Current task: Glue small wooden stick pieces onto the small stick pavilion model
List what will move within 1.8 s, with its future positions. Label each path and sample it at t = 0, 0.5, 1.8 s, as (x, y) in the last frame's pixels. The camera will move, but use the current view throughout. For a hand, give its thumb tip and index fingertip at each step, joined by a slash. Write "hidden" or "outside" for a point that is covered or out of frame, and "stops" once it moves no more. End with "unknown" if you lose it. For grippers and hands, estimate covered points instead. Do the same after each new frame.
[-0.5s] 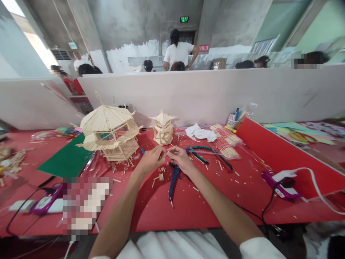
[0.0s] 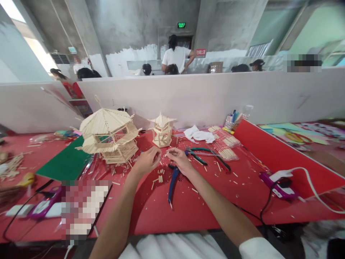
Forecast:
small blue glue bottle: (142, 154) (142, 154) (145, 161)
left hand: (159, 156)/(161, 155) (162, 157)/(163, 157) (142, 151)/(145, 150)

